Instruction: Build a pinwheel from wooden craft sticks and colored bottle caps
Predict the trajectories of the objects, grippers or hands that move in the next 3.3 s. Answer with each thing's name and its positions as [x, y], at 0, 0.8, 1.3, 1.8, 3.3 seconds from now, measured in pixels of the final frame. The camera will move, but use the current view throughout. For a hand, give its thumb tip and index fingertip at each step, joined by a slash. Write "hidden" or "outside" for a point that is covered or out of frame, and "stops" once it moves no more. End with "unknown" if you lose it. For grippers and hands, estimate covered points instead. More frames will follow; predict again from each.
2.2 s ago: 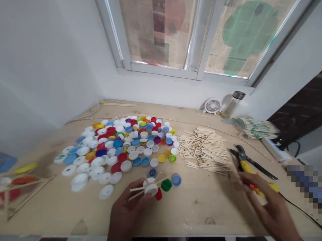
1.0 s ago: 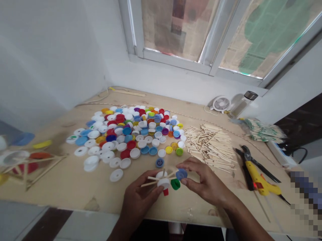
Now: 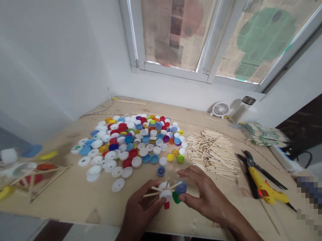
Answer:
stick and bottle cap pinwheel: [165, 192] [172, 203] [138, 199] [132, 195] [174, 188]
light blue bottle cap: [181, 187] [190, 213] [157, 201] [151, 194] [193, 193]
white bottle cap: [163, 161] [163, 161] [163, 161] [163, 161] [201, 188]
dark blue bottle cap: [161, 171] [161, 171] [162, 174] [161, 179] [161, 179]
left hand: [168, 196]/[163, 186] [174, 214]/[169, 196] [139, 198]/[137, 194] [133, 196]/[133, 190] [179, 191]/[170, 183]
right hand: [180, 196]/[176, 177] [177, 212]/[175, 180] [165, 178]/[161, 171] [171, 172]/[168, 171] [202, 192]/[197, 185]

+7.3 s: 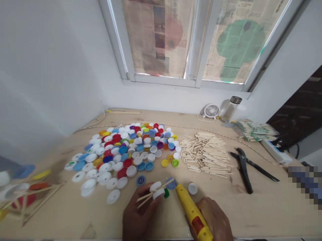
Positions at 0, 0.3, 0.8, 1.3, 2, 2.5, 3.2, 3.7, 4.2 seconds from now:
stick and bottle cap pinwheel: [157, 190] [156, 190] [156, 190] [155, 190] [154, 190] [157, 191] [159, 191] [160, 193] [165, 197]
yellow hot glue gun: [194, 214] [196, 218] [250, 203] [255, 176] [254, 179] stops
light blue bottle cap: [171, 183] [171, 185] [171, 184] [170, 185] [170, 186] [171, 190] [171, 192] [172, 195] [177, 203]
white bottle cap: [193, 189] [193, 189] [193, 189] [193, 189] [193, 189] [194, 185] [175, 183] [174, 187] [179, 197]
right hand: [195, 214]/[195, 224] [196, 218]/[197, 225] [243, 195]/[235, 184] [258, 178]/[251, 171] [214, 194]/[211, 181] [191, 189]/[189, 186] [173, 190]/[170, 183] [171, 193]/[169, 187] [182, 193]/[177, 178]

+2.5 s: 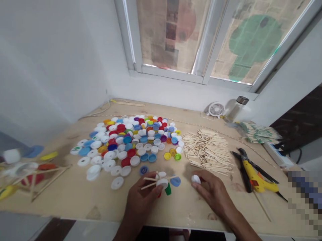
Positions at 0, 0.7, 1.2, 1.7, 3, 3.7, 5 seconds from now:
stick and bottle cap pinwheel: [162, 181] [163, 181] [163, 183] [169, 188] [171, 191] [159, 184] [167, 182]
light blue bottle cap: [175, 181] [175, 183] [175, 187] [180, 194] [173, 208] [162, 199] [173, 194]
white bottle cap: [196, 179] [179, 175] [178, 179] [183, 188] hidden [172, 192] [179, 188]
lime green bottle cap: [178, 157] [178, 157] [178, 157] [178, 157] [178, 157] [178, 157] [183, 178]
left hand: [165, 183]/[158, 177] [166, 187]/[160, 179] [166, 188]/[161, 180] [171, 191]/[166, 181] [173, 200]/[170, 189] [160, 189]/[157, 180] [170, 185]/[164, 175]
right hand: [194, 182]/[191, 180] [177, 182]/[174, 175] [175, 184]/[173, 179] [186, 185]/[181, 171] [178, 195]/[179, 174] [176, 159]/[179, 158] [267, 187]/[258, 175]

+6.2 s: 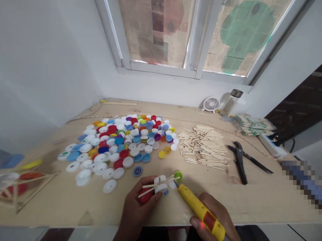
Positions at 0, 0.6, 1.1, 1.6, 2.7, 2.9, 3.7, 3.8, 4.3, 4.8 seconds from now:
yellow hot glue gun: [201, 211] [197, 212] [197, 212] [197, 211] [195, 212] [197, 211] [252, 172] [251, 171] [249, 171] [251, 173]
left hand: [163, 190]/[157, 183] [163, 190]/[156, 182] [163, 190]/[156, 182] [161, 190]/[156, 182] [160, 190]/[155, 183] [159, 190]/[154, 184] [158, 185]/[152, 180] [159, 186]/[152, 180] [159, 186]/[152, 180] [159, 189]/[155, 182]
right hand: [194, 219]/[198, 217] [189, 218]/[196, 220] [189, 216]/[197, 218] [189, 214]/[197, 217] [189, 212]/[197, 218] [191, 212]/[198, 217] [250, 174]/[247, 171] [252, 172]/[249, 170] [257, 176]/[251, 164] [185, 183]/[180, 172]

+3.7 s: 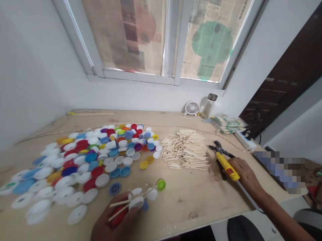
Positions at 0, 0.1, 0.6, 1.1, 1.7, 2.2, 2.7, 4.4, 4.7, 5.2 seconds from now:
stick and bottle cap pinwheel: [136, 199] [135, 199] [134, 200] [136, 202] [140, 200] [141, 201] [139, 202] [148, 202] [138, 204] [110, 214]
light blue bottle cap: [145, 205] [145, 205] [143, 206] [142, 212] [143, 212] [143, 214] [141, 217] [136, 226] hidden hidden
white bottle cap: [152, 194] [152, 194] [150, 195] [151, 200] [151, 200] [152, 204] [152, 205] [148, 220] [138, 224] [114, 231]
lime green bottle cap: [161, 184] [161, 184] [161, 184] [160, 185] [164, 185] [160, 192] [158, 193] [165, 213] [150, 215] [130, 217]
left hand: [135, 201]/[130, 197] [136, 201]/[130, 197] [135, 202]/[129, 197] [136, 205]/[133, 197] [139, 207]/[137, 197] [142, 208]/[139, 198] [139, 206]/[136, 203] [144, 211]/[143, 191] [136, 214]/[138, 202] unknown
right hand: [227, 169]/[225, 167] [229, 167]/[227, 166] [234, 170]/[229, 160] [167, 192]/[161, 180] [164, 190]/[159, 184] [160, 199]/[153, 193] [160, 199]/[155, 187] [151, 206]/[152, 179] [142, 211]/[146, 178] [148, 167]/[145, 167]

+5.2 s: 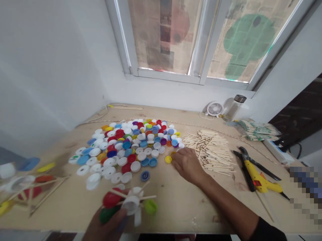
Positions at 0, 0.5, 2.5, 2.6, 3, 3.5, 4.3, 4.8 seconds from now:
stick and bottle cap pinwheel: [149, 195] [126, 197] [169, 188] stops
yellow hot glue gun: [258, 179] [258, 179] hidden [245, 196] [213, 215] [210, 218] [208, 217] [211, 216]
white bottle cap: [152, 211] [133, 211] [173, 199] [174, 199] hidden hidden hidden hidden
lime green bottle cap: [162, 203] [145, 201] [182, 190] [182, 190] [183, 190] [181, 188] stops
yellow bottle cap: [168, 159] [174, 174] [176, 180] stops
amber bottle cap: [173, 155] [180, 169] [187, 180] stops
right hand: [175, 161]/[171, 161] [180, 177]/[178, 180] unknown

